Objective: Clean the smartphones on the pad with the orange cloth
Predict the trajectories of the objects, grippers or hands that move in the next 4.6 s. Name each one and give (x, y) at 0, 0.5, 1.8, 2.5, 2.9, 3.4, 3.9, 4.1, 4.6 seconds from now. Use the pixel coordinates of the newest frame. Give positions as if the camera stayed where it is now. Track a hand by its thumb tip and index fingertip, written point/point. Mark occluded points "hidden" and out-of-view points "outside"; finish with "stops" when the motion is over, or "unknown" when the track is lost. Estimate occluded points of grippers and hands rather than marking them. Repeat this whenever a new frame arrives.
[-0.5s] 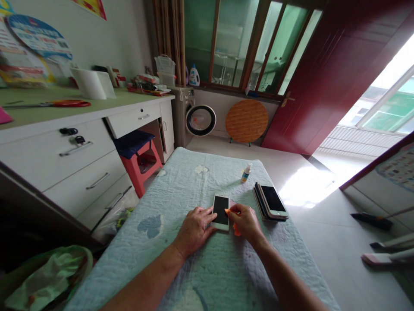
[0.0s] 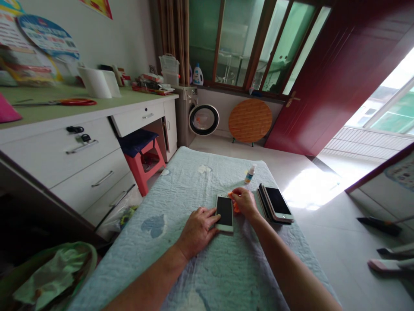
orange cloth: (235, 206) (235, 204) (235, 203) (227, 203) (235, 203) (237, 210) (240, 233) (241, 243) (242, 246)
right hand: (231, 193)/(231, 195) (232, 195)/(230, 196) (230, 193)/(227, 195) (221, 192)/(217, 194) (230, 195)/(228, 196) (231, 197)/(231, 199) (233, 215)/(234, 218) (234, 222)/(236, 226) (234, 226)/(237, 231)

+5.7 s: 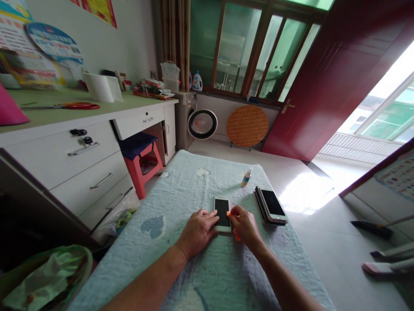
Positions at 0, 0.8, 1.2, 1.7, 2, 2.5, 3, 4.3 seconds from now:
white smartphone: (222, 214) (221, 214) (221, 212) (222, 215) (222, 217) (222, 225) (223, 218) (223, 208)
orange cloth: (235, 232) (225, 209) (224, 223) (221, 203) (222, 205) (223, 208) (225, 211) hidden
left hand: (219, 231)/(221, 219) (221, 231)/(214, 212) (220, 228)/(215, 216) (216, 230)/(221, 222) (217, 230)/(221, 222) (218, 230)/(222, 222) (215, 231)/(219, 224) (213, 230)/(217, 203)
right hand: (230, 214)/(230, 219) (227, 208)/(225, 210) (220, 225)/(219, 229) (219, 190)/(217, 188) (215, 196)/(212, 198) (213, 214)/(211, 215) (216, 201)/(213, 203) (217, 230)/(214, 234)

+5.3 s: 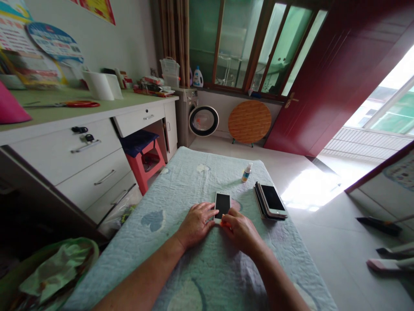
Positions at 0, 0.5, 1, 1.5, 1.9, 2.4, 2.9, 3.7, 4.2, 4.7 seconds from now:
orange cloth: (224, 224) (225, 224) (225, 228) (219, 227) (228, 227) (216, 225) (232, 226) (232, 225) (217, 223) (236, 224)
right hand: (224, 224)/(224, 229) (225, 228)/(222, 223) (224, 226)/(228, 230) (221, 226)/(222, 229) (231, 227)/(231, 229) (218, 225)/(218, 227) (233, 226)/(233, 228) (235, 224)/(235, 226) (218, 222)/(217, 223) (237, 224)/(236, 225)

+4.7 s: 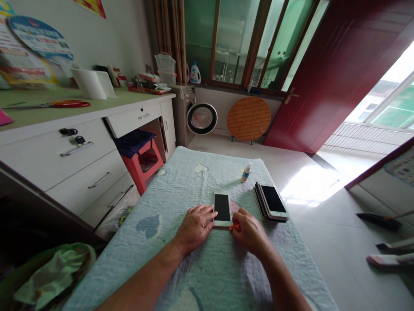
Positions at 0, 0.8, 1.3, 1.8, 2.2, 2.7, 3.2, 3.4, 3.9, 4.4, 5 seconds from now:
white smartphone: (222, 209) (218, 208) (208, 206) (216, 213) stops
orange cloth: (235, 227) (235, 232) (229, 238) (229, 229) (234, 232) (226, 223) (228, 226) (230, 223) (226, 212) (238, 242) (231, 210)
left hand: (213, 223)/(219, 214) (221, 229)/(217, 207) (207, 219)/(202, 200) (219, 229)/(212, 207) (221, 234)/(214, 211) (217, 234)/(214, 212) stops
right hand: (236, 228)/(235, 229) (230, 210)/(231, 213) (220, 216)/(224, 220) (224, 212)/(228, 215) (227, 210)/(230, 213) (225, 224)/(222, 225) (219, 225)/(219, 226) (220, 210)/(220, 212) (223, 205)/(222, 209) (228, 230)/(224, 233) (227, 197)/(226, 201)

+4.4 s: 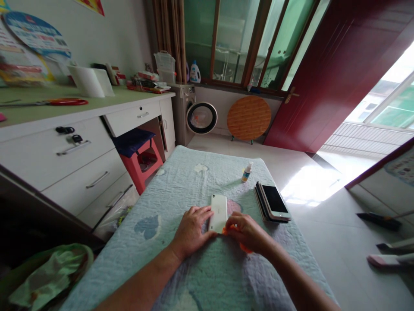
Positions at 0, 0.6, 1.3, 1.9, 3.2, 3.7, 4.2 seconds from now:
orange cloth: (239, 243) (232, 211) (236, 246) (238, 226) (211, 197) (223, 195) (214, 195)
right hand: (229, 231)/(225, 234) (227, 198)/(227, 201) (229, 227)/(229, 236) (228, 207)/(227, 210) (214, 195)/(210, 196) (224, 195)/(221, 196) (217, 195)/(213, 196)

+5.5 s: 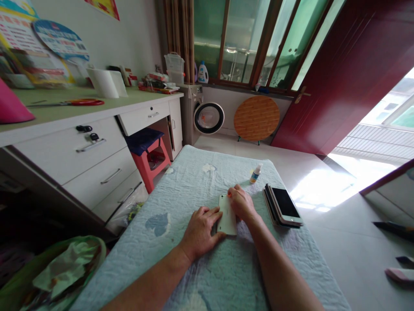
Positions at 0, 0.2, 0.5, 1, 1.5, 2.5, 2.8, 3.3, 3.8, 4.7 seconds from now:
orange cloth: (230, 194) (228, 195) (227, 195) (224, 196) (230, 205) (245, 225) (250, 233) (255, 247) (244, 242) (231, 206)
right hand: (232, 196)/(228, 196) (225, 196)/(222, 198) (224, 196)/(219, 198) (226, 195)/(222, 196) (234, 196)/(232, 197) (239, 208)/(237, 209) (241, 216)/(237, 218) (242, 234)/(239, 241) (227, 228)/(225, 229) (229, 204)/(226, 205)

